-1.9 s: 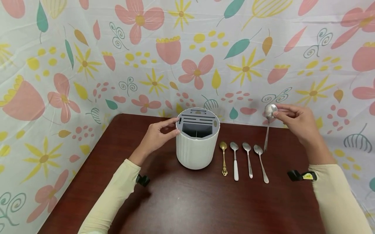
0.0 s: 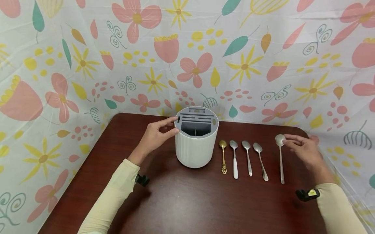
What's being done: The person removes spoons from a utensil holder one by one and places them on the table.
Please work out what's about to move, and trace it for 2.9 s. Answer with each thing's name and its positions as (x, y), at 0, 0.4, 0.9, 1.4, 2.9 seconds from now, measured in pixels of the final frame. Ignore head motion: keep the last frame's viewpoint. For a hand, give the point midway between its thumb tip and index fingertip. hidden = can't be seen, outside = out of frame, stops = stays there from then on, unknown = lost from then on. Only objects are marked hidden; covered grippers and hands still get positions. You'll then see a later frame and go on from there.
right hand: (290, 139) (287, 139) (283, 140) (280, 141) (287, 141)

